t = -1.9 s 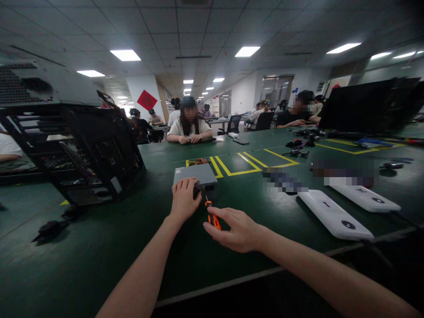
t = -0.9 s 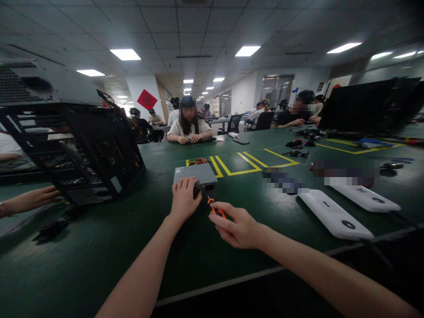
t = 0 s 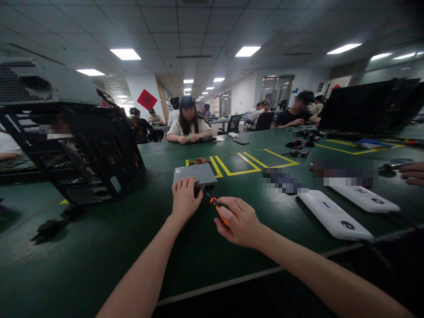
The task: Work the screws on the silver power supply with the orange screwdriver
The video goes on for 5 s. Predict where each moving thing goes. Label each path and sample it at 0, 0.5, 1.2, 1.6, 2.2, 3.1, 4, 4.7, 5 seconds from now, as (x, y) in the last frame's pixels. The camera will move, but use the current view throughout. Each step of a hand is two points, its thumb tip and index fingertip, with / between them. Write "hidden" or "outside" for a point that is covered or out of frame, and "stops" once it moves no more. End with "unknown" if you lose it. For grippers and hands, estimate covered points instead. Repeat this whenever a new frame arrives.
right hand: (217, 219)/(216, 213) (217, 222)/(208, 219) (214, 226)/(207, 223) (214, 226)/(206, 225) (217, 222)/(208, 220) (216, 224)/(206, 222) (219, 220)/(207, 216) (220, 218)/(210, 212) (219, 221)/(211, 214)

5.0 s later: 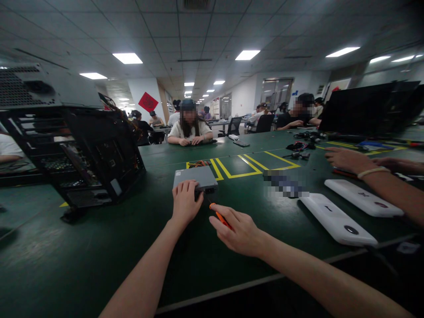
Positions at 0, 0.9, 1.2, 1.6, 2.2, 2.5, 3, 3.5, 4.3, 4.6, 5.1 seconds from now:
orange and black screwdriver: (218, 214) (219, 209) (221, 210) (220, 212) (222, 207) (221, 207) (222, 206) (220, 209) stops
right hand: (220, 226)/(211, 218) (223, 221)/(212, 215) (223, 220)/(213, 214) (221, 222)/(213, 217) (222, 219)/(216, 213) (223, 220)/(214, 213) (223, 216)/(217, 209) (222, 221)/(215, 214) stops

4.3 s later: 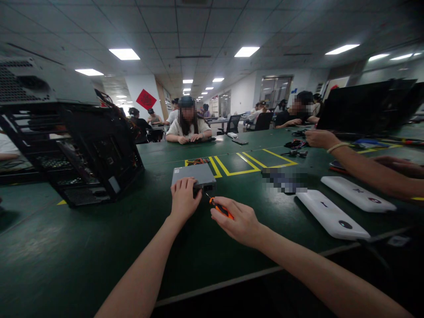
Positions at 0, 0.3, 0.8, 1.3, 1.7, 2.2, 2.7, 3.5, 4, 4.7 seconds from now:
orange and black screwdriver: (217, 207) (218, 204) (218, 207) (216, 210) (217, 205) (216, 207) (212, 211) (210, 215) (211, 212) (209, 215)
right hand: (219, 218)/(211, 212) (220, 216)/(212, 210) (220, 216)/(213, 212) (218, 220)/(211, 219) (220, 215)/(215, 211) (219, 217)/(212, 214) (215, 222)/(205, 222) (213, 226)/(201, 227) (214, 225)/(204, 222) (209, 240)/(201, 227)

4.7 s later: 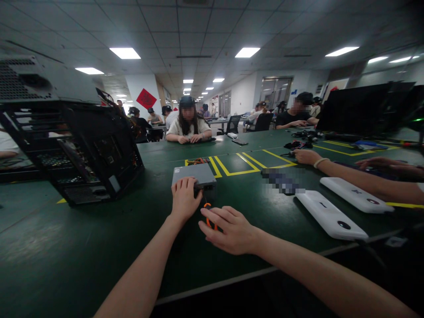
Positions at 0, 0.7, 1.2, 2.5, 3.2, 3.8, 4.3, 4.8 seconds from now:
right hand: (209, 239)/(202, 226) (207, 245)/(210, 233) (207, 242)/(209, 229) (209, 238)/(205, 224) (207, 244)/(210, 229) (207, 250)/(201, 230) stops

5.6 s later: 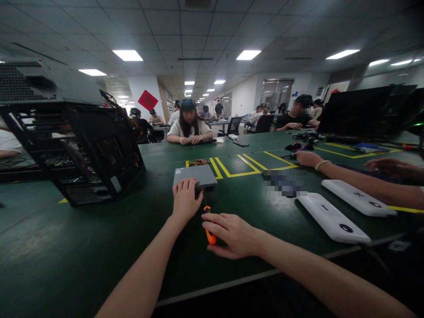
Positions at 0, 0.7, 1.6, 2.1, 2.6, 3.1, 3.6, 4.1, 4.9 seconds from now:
orange and black screwdriver: (209, 221) (214, 213) (209, 221) (209, 221) (209, 220) (209, 221) (212, 219) (214, 217) (213, 213)
right hand: (208, 249)/(204, 228) (211, 231)/(210, 223) (210, 251)/(204, 228) (210, 248)/(203, 229) (210, 247)/(202, 230) (210, 248)/(203, 231) (209, 246)/(209, 228) (211, 244)/(212, 225) (214, 234)/(208, 223)

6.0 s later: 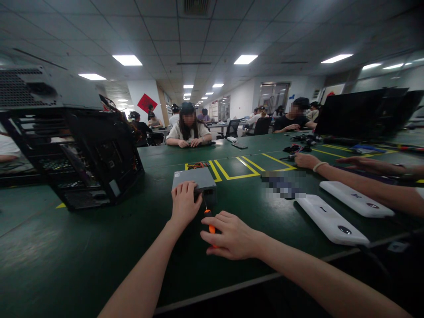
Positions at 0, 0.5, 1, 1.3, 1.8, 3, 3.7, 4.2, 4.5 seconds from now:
orange and black screwdriver: (211, 223) (211, 222) (211, 221) (210, 220) (214, 217) (217, 217) (213, 221) stops
right hand: (208, 253)/(203, 236) (210, 256)/(208, 229) (210, 252)/(208, 229) (211, 243)/(204, 229) (210, 240)/(211, 231) (212, 228)/(213, 221) (211, 247)/(205, 228) (211, 250)/(203, 227) (209, 255)/(210, 228)

